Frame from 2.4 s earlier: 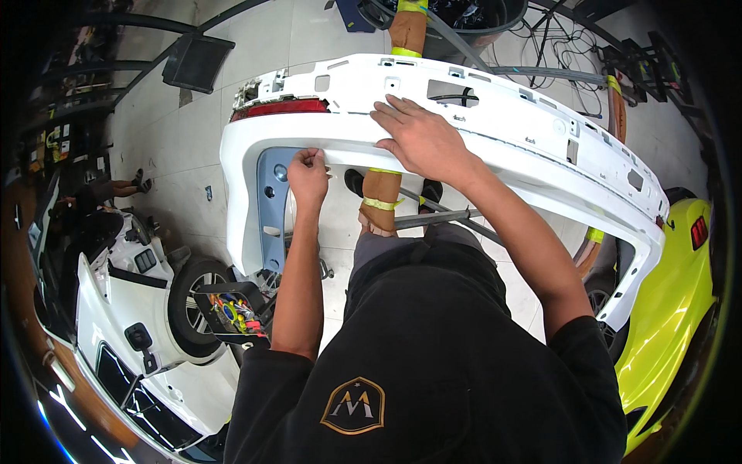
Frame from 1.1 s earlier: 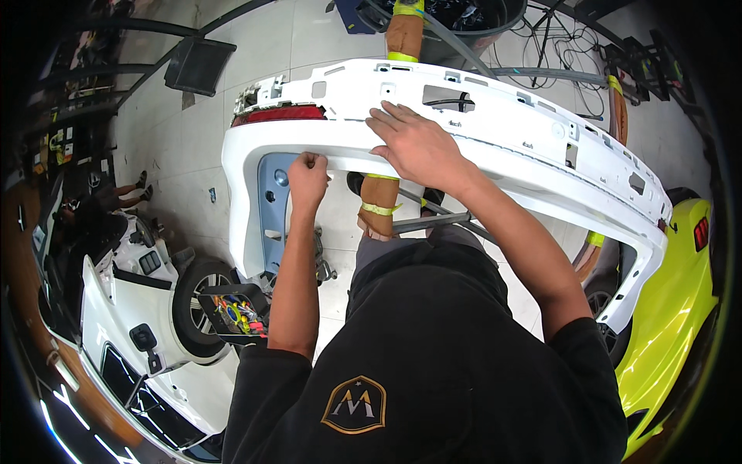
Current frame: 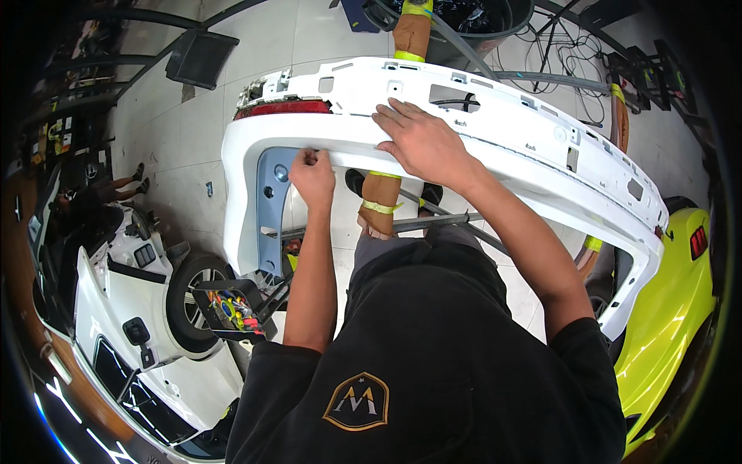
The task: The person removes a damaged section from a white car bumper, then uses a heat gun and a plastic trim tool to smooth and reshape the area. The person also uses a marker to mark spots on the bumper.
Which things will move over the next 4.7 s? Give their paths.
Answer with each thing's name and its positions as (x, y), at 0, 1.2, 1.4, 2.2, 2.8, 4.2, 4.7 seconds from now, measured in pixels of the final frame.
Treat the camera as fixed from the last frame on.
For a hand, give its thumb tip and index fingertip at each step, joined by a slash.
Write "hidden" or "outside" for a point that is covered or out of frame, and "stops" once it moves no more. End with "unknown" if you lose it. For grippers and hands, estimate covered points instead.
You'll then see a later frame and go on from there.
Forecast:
blue-grey vinyl wrap film: (271, 197) (273, 197) (272, 163) (273, 198) (270, 200) (269, 183) (277, 181)
left hand: (321, 152)/(320, 158) (328, 148)/(325, 152) (294, 168)/(292, 173) (324, 151)/(322, 157) (318, 149)/(318, 156) (334, 151)/(327, 159) (337, 150)/(338, 155)

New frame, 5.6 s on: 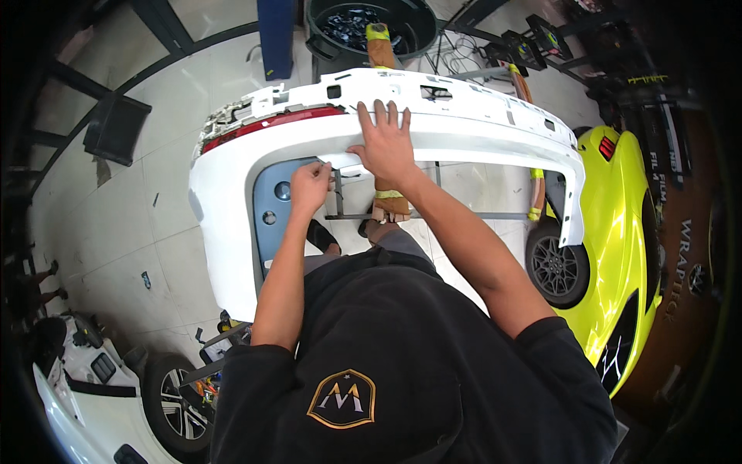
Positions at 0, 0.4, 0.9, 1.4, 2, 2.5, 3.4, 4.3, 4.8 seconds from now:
blue-grey vinyl wrap film: (271, 206) (268, 196) (271, 223) (270, 236) (271, 216) (283, 232) (266, 211) (275, 245) (274, 262)
left hand: (330, 165)/(327, 180) (312, 178)/(305, 196) (324, 179)/(302, 198) (312, 173)/(308, 189) (291, 215)/(294, 231) (295, 186)/(284, 197) (284, 202)/(288, 215) (266, 251)/(272, 259) (267, 273)/(276, 278)
right hand: (353, 147)/(363, 105) (356, 146)/(369, 108) (349, 206)/(342, 186) (350, 140)/(346, 136) (356, 144)/(349, 140) (331, 166)/(317, 162) (284, 150)/(294, 128) stops

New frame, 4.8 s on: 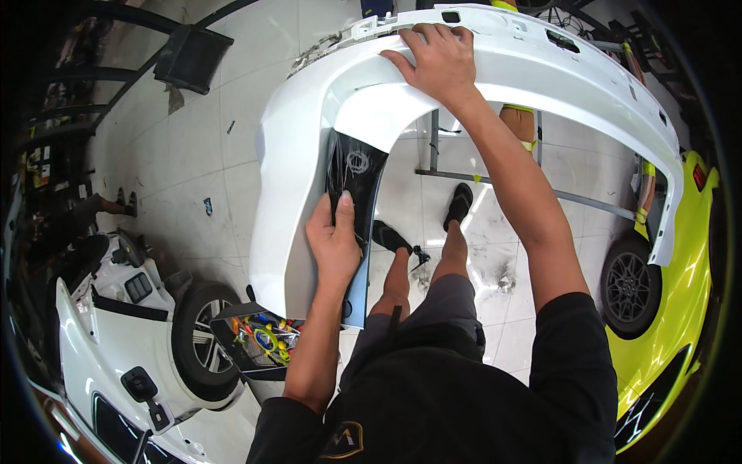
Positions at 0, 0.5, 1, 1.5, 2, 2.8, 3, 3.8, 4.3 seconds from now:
blue-grey vinyl wrap film: (356, 183) (338, 223) (340, 244) (355, 224) (366, 205) (399, 228) (400, 247) (407, 341) (406, 393)
left hand: (345, 195)/(354, 206) (333, 268)/(339, 271) (339, 289)/(342, 293) (377, 241)/(381, 243) (334, 330)/(322, 326) (347, 286)/(338, 276) (346, 279)/(337, 267) (350, 259)/(339, 249) (336, 265)/(340, 251)
right hand: (386, 54)/(404, 35) (385, 53)/(403, 36) (387, 71)/(401, 53) (394, 214)/(364, 171) (350, 176)/(348, 179) (372, 210)/(367, 207) (379, 226)/(370, 219) (374, 322)/(360, 319) (368, 373)/(366, 364)

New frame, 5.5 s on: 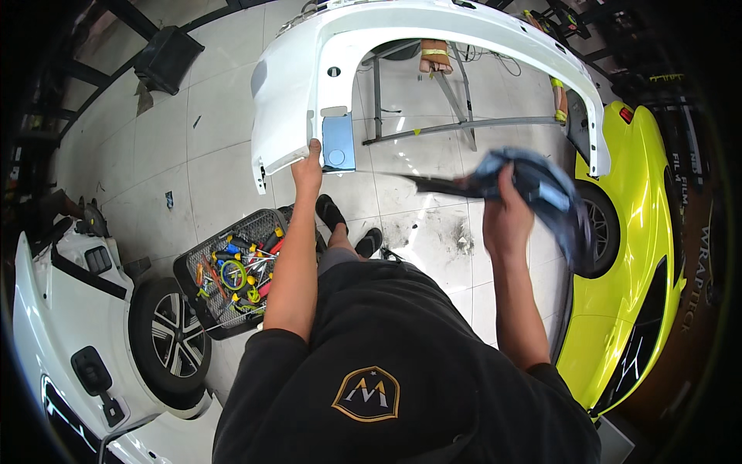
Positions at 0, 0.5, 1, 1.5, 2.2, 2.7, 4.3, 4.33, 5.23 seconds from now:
blue-grey vinyl wrap film: (533, 191) (496, 72) (334, 97) (318, 217) (305, 229) (300, 181) (371, 266) (368, 271) hidden
left hand: (315, 137)/(311, 140) (318, 181)/(309, 174) (327, 186)/(319, 178) (325, 185)/(318, 178) (327, 177)/(309, 194) (319, 188)/(313, 194) (399, 310)/(419, 314) (399, 308)/(417, 313) (305, 172)/(319, 161)
right hand: (503, 170)/(482, 164) (437, 73)/(418, 68) (284, 153)/(269, 90) (351, 131)/(360, 141) (327, 131)/(328, 145) (325, 132)/(327, 146) (331, 134)/(331, 147) (331, 135)/(332, 148) (352, 138)/(353, 147)

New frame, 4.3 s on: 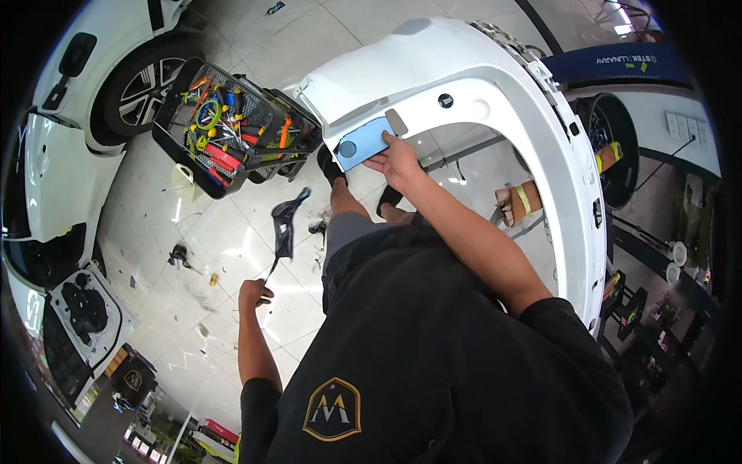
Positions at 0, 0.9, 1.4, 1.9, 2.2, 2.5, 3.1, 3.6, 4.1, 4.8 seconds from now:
left hand: (266, 273)/(270, 291) (333, 126)/(353, 132) (343, 132)/(359, 142) (351, 126)/(375, 146) (363, 136)/(375, 136) (363, 136)/(370, 139) (351, 152)/(357, 151) (354, 155)/(360, 155) (202, 186)/(202, 188) (210, 173)/(205, 172)
right hand: (385, 132)/(374, 138) (388, 154)/(381, 159) (343, 150)/(362, 167) (359, 148)/(366, 164) (362, 143)/(364, 160) (365, 141)/(368, 157) (350, 142)/(355, 156) (356, 139)/(361, 151) (374, 138)/(378, 152) (382, 137)/(385, 152)

